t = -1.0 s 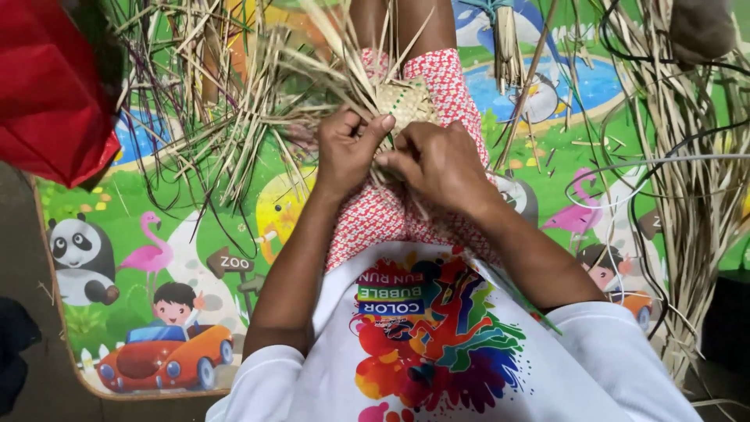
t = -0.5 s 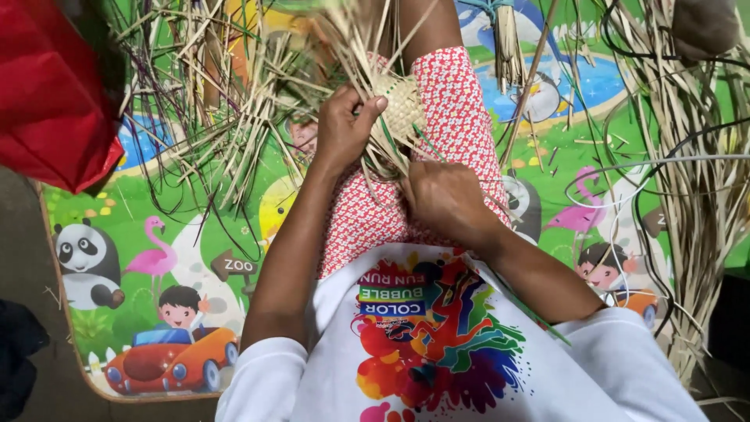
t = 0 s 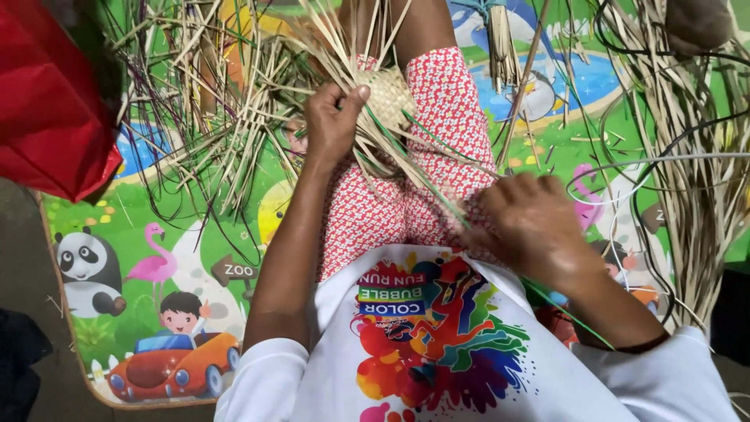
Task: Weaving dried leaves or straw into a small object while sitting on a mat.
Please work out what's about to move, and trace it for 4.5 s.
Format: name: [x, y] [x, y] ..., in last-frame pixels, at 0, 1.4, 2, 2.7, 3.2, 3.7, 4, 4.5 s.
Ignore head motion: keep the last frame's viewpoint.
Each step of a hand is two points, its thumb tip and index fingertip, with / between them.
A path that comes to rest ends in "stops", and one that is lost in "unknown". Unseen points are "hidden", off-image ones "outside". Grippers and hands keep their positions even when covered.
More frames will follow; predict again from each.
small woven straw basket: [382, 100] [384, 131] [382, 130] [378, 132] [377, 132] [376, 130] [376, 130] [375, 118]
left hand: [365, 88]/[341, 113] [344, 128]/[362, 115] [237, 170]/[231, 168] [350, 135]/[350, 134] [357, 134]/[364, 137] [357, 133]/[360, 134] [368, 134]/[362, 129] [361, 135]/[358, 127]
right hand: [465, 233]/[488, 195] [359, 177]/[387, 90] [356, 176]/[383, 88] [358, 177]/[382, 89] [360, 177]/[380, 90] [360, 179]/[379, 91] [359, 178]/[378, 93] [353, 146]/[346, 124]

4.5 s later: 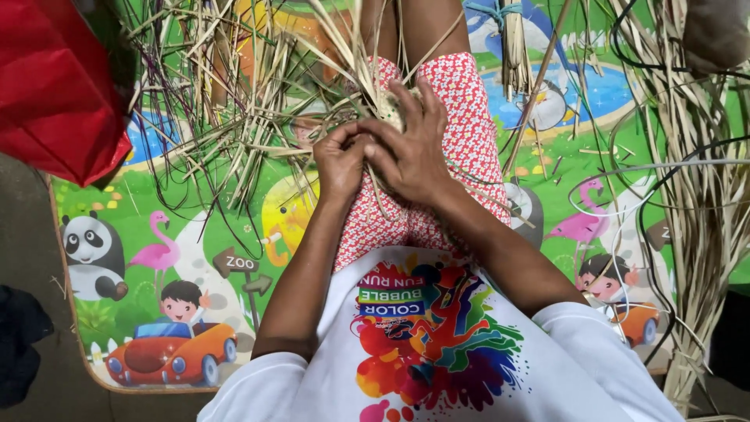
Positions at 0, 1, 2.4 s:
small woven straw basket: [386, 120] [394, 122] [395, 91]
left hand: [370, 136]/[368, 127] [370, 144]/[369, 132] [400, 131]/[390, 132]
right hand: [363, 147]/[356, 124] [379, 152]/[384, 152] [402, 155]/[461, 105]

